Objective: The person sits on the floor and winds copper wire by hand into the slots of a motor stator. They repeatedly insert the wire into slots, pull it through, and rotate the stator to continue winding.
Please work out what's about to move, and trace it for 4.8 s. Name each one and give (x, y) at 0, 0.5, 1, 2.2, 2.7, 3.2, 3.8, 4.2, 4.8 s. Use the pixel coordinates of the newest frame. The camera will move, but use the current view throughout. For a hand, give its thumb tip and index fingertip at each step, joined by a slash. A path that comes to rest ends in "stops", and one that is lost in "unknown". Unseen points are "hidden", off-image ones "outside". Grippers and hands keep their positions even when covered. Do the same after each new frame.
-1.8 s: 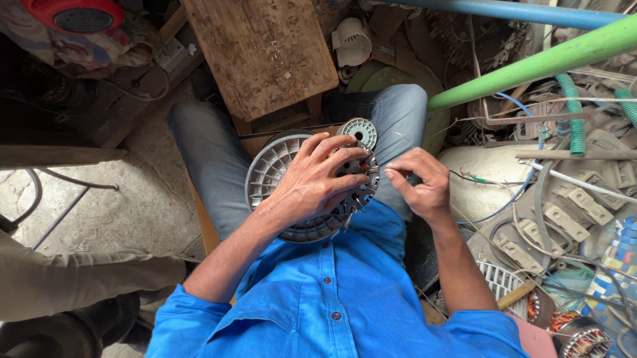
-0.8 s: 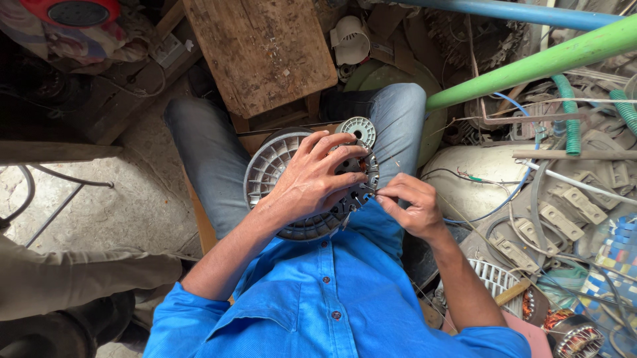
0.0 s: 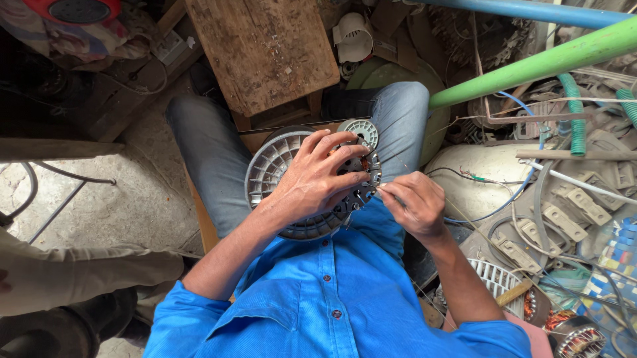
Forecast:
slotted motor stator with copper coils: (340, 179) (339, 177) (340, 179) (326, 177) (317, 179) (321, 177) stops
thin copper wire: (377, 187) (370, 166) (378, 151) (359, 151) (402, 153) (462, 190) (433, 162) (421, 160) (363, 172)
left hand: (352, 191)/(368, 177) (350, 183)/(368, 164) (352, 192)/(365, 179) (338, 218)/(352, 182) (333, 217)/(344, 183) (335, 215)/(346, 182) (334, 216)/(345, 180) (334, 219)/(346, 184) (336, 216)/(357, 182)
right hand: (380, 187)/(385, 185) (371, 169)/(376, 163) (374, 155)/(382, 142) (352, 145)/(348, 140) (425, 142)/(421, 139) (497, 183)/(508, 174) (389, 351)/(392, 339) outside/(427, 348) (366, 174)/(370, 168)

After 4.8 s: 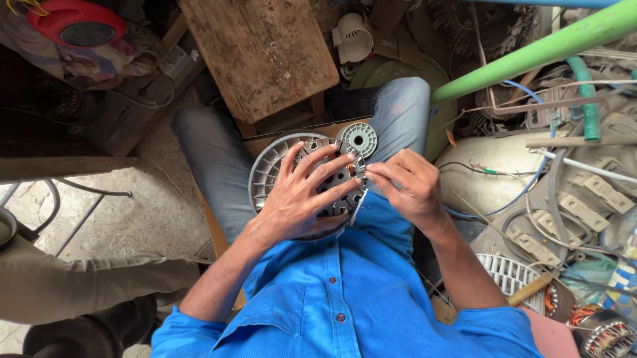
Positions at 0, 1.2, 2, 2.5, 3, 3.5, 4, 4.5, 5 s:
slotted motor stator with copper coils: (327, 179) (332, 181) (337, 177) stops
thin copper wire: (366, 171) (369, 159) (375, 161) (378, 157) (370, 165) (370, 160) (382, 165) (381, 180) (382, 185)
large grey ribbed plastic disc: (301, 185) (302, 187) (300, 173) stops
left hand: (342, 216)/(361, 181) (272, 150)/(274, 134) (354, 226)/(354, 151) (351, 212)/(362, 158) (352, 217)/(366, 188) (354, 215)/(371, 172) (356, 216)/(368, 172) (355, 215)/(368, 177) (355, 216)/(367, 185)
right hand: (370, 173)/(373, 166) (376, 163)/(374, 157) (383, 162)/(381, 158) (389, 159)/(386, 156) (374, 167)/(379, 166) (377, 161)/(380, 157) (384, 169)/(388, 162) (376, 183)/(377, 181) (385, 188)/(383, 185)

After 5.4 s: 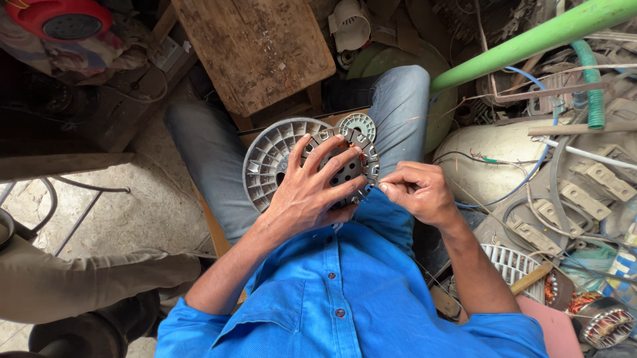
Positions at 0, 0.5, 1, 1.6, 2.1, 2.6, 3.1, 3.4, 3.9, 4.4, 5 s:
thin copper wire: (379, 184) (380, 170) (379, 179) (372, 184) (365, 158) (377, 154) (384, 160) (382, 156) (382, 157) (380, 178) (380, 181)
left hand: (351, 208)/(362, 179) (349, 208)/(368, 174) (350, 210)/(368, 171) (350, 210)/(364, 170) (352, 210)/(352, 175) (350, 210)/(366, 171) (353, 206)/(368, 166) (355, 205)/(366, 159) (355, 209)/(365, 166) stops
right hand: (382, 188)/(384, 186) (378, 172)/(370, 166) (379, 184)/(379, 181) (378, 187)/(378, 183) (369, 162)/(372, 156) (379, 156)/(382, 152) (388, 161)/(388, 156) (385, 160)/(386, 153) (386, 159)/(385, 152) (359, 173)/(355, 166) (383, 183)/(383, 179)

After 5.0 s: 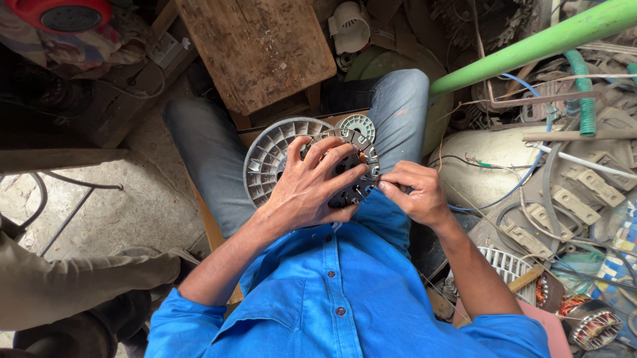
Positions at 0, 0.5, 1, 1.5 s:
thin copper wire: (378, 182) (378, 184) (366, 176) (370, 158)
right hand: (382, 184)/(381, 180) (382, 186)/(382, 182) (373, 180)/(373, 174) (375, 160)/(376, 155)

